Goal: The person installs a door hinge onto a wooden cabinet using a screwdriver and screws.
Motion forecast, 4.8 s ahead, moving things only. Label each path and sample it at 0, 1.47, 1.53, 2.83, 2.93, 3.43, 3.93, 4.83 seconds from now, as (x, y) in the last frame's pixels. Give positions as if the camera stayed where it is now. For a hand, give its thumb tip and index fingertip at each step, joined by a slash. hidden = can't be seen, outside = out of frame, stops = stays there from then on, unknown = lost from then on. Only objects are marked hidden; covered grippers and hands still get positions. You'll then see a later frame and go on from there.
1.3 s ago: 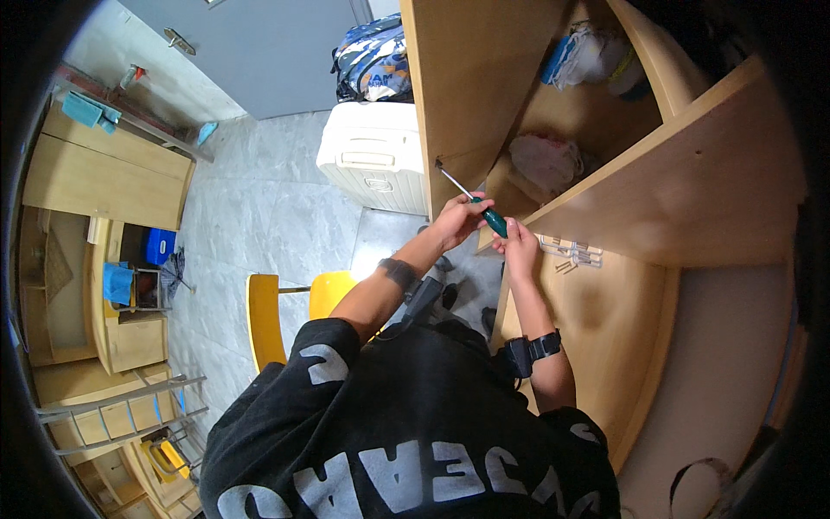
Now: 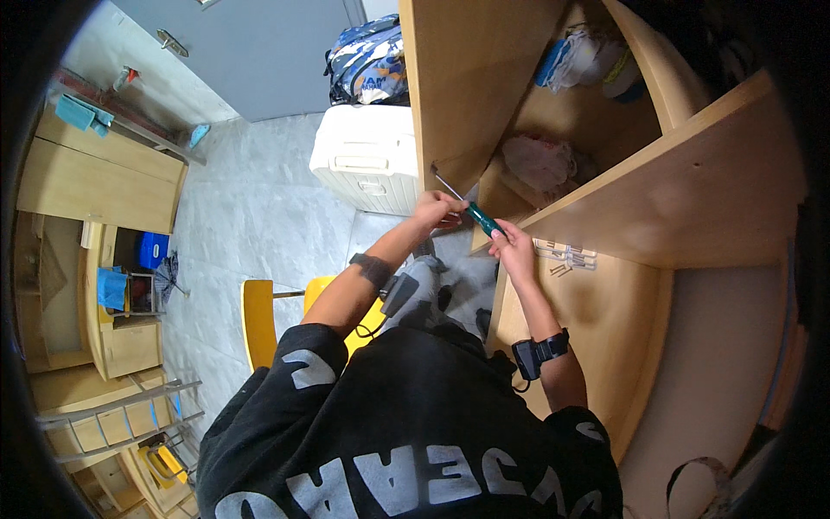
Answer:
green-handled screwdriver: (469, 206) (473, 214) (479, 205) (475, 193) (472, 192) (477, 198) (512, 245) (588, 332)
wooden cabinet door: (469, 80) (445, 69) (449, 70) (455, 67) (458, 66) (455, 59) (511, 65) (569, 87)
left hand: (464, 202)/(456, 205) (421, 173)/(424, 163) (419, 172)/(423, 163) (422, 175)/(418, 165) (420, 176)/(417, 166) (422, 177)/(421, 169) (409, 170)/(411, 162) (404, 179)/(400, 171)
right hand: (492, 232)/(493, 219) (474, 225)/(471, 207) (479, 220)/(476, 202) (481, 215)/(476, 196) (475, 216)/(475, 200) (478, 205)/(468, 203) (503, 261)/(507, 269) (559, 282)/(561, 275)

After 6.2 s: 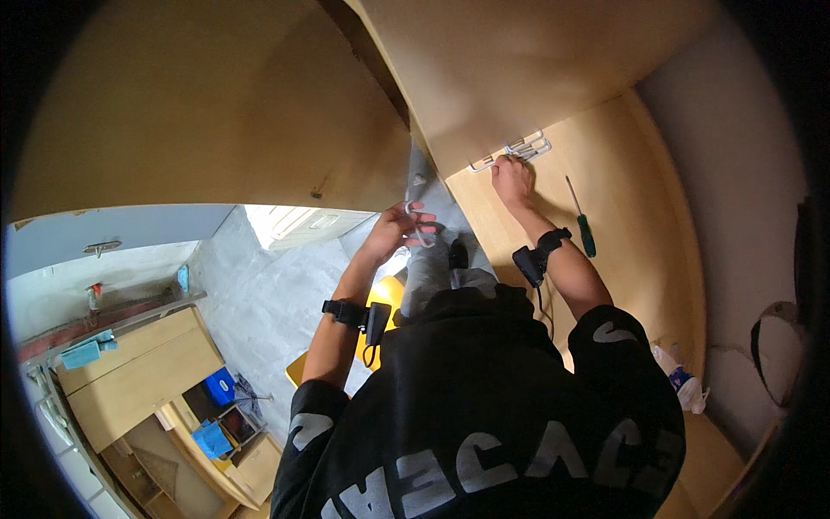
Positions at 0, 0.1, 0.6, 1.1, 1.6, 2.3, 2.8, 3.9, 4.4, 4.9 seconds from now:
silver U-shaped door handle: (415, 224) (413, 225) (404, 224) (294, 212) (311, 213) (327, 210) hidden hidden hidden (318, 212)
long metal screw: hidden hidden (441, 196) (325, 190) (330, 192) hidden hidden hidden hidden hidden
left hand: (415, 214)/(424, 208) (412, 213)/(422, 208) (401, 212)/(408, 206) (305, 211)/(305, 205) (326, 204)/(325, 204) (347, 207)/(346, 202) (341, 183)/(340, 179) (335, 189)/(335, 192) (330, 207)/(331, 203) (331, 210)/(331, 198)
right hand: (497, 164)/(502, 166) (496, 168)/(500, 169) (446, 202)/(441, 198) (329, 184)/(327, 182) (338, 187)/(332, 185) (360, 184)/(359, 178) (362, 190)/(365, 193) (508, 164)/(508, 161) (498, 174)/(498, 172) (365, 190)/(364, 189)

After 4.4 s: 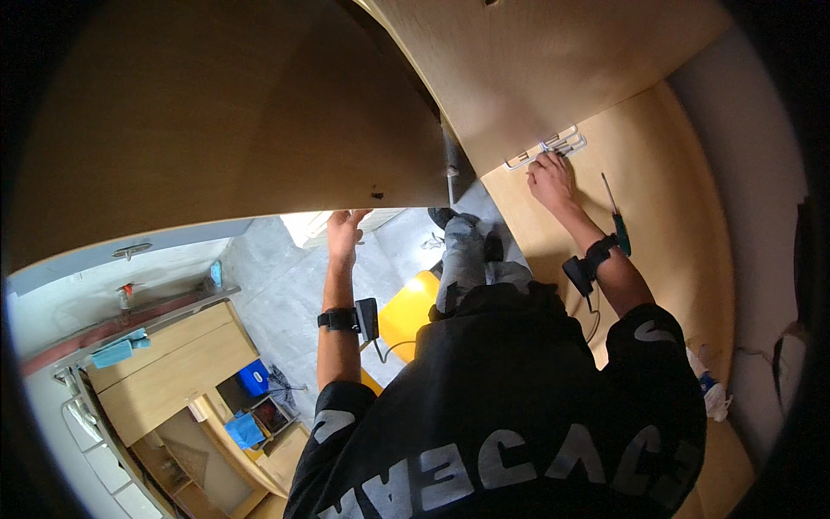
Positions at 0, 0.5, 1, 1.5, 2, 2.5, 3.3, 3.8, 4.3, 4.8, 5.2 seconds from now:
wooden cabinet door: (240, 123) (240, 123) (240, 123) (240, 123) (240, 123) (275, 120) (380, 66) (385, 62) (353, 72) (345, 60) (337, 59)
silver U-shaped door handle: hidden (351, 214) (354, 217) hidden hidden hidden (401, 186) (411, 196) stops
left hand: (363, 208)/(364, 205) (365, 213)/(364, 200) (368, 214)/(366, 204) (353, 208)/(348, 209) (361, 206)/(358, 214) (391, 201)/(387, 191) (417, 198)/(415, 183) (406, 176)/(419, 183) (407, 177)/(421, 183) (405, 179)/(412, 191) (403, 176)/(411, 190)
right hand: (534, 172)/(534, 169) (398, 190)/(398, 188) (393, 194)/(396, 190) (387, 202)/(385, 199) (394, 193)/(393, 188) (417, 175)/(418, 167) (442, 168)/(450, 153) (450, 165)/(449, 149) (427, 166)/(427, 147) (441, 171)/(440, 156) (435, 171)/(433, 158)

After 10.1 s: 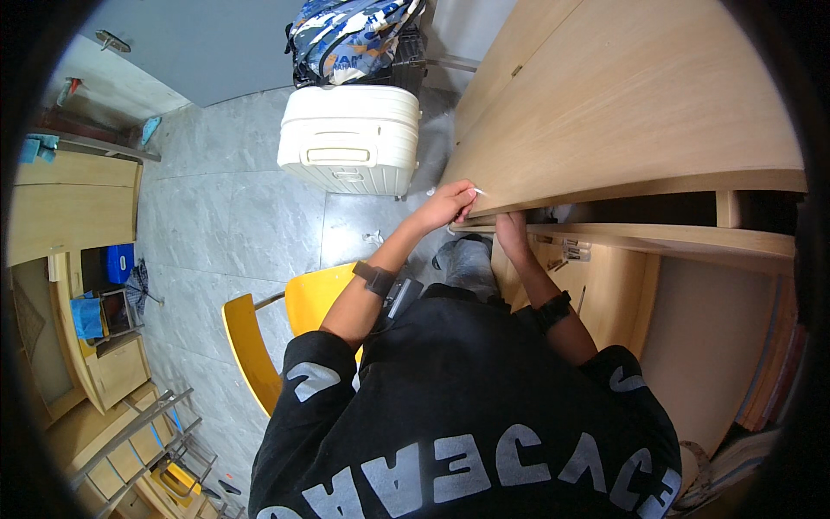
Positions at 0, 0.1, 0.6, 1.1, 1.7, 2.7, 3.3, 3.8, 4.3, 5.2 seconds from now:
wooden cabinet door: (616, 106) (620, 108) (618, 110) (610, 108) (621, 119) (617, 105) (612, 109) (615, 113) (614, 115) (618, 127)
silver U-shaped door handle: (466, 208) (466, 208) (466, 206) (465, 206) (472, 205) (462, 195) stops
right hand: (496, 198)/(494, 189) (499, 197)/(500, 188) (501, 196)/(501, 188) (500, 196)/(499, 189) (504, 199)/(506, 190) (496, 196)/(496, 187) (474, 206)/(479, 194) (471, 201)/(477, 194) (470, 199)/(477, 191) (471, 200)/(470, 204)

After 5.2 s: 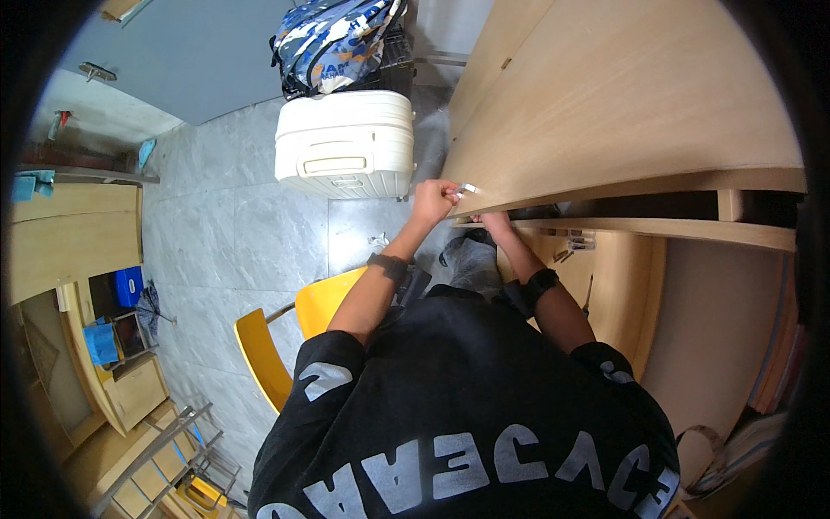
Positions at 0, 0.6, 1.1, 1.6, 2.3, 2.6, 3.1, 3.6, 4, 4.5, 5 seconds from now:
green-handled screwdriver: (586, 306) (586, 306) (586, 306) (586, 306) (586, 306) (586, 306) (586, 306) (586, 306) (586, 306) (584, 311) (539, 241)
wooden cabinet door: (610, 110) (578, 104) (571, 89) (585, 92) (619, 93) (617, 94) (619, 98) (598, 101) (501, 106) (463, 83) (448, 81)
silver U-shaped door handle: (458, 191) (468, 190) (469, 189) (471, 188) (462, 191) (462, 191) (467, 192) (456, 187) (445, 185) (426, 178) (417, 178)
left hand: (458, 197)/(455, 187) (467, 195)/(468, 187) (466, 197)/(464, 188) (462, 195)/(465, 187) (459, 198)/(459, 189) (458, 197)/(457, 188) (460, 198)/(461, 189) (459, 195)/(461, 185) (451, 192)/(453, 185) (433, 180)/(439, 174) (427, 178)/(436, 167)
right hand: (470, 198)/(469, 202) (485, 199)/(481, 198) (492, 198)/(489, 202) (491, 197)/(484, 201) (479, 195)/(474, 200) (477, 193)/(471, 197) (482, 193)/(478, 195) (467, 204)/(466, 209) (537, 257)/(537, 261) (573, 320)/(578, 317) (530, 269)/(530, 255)

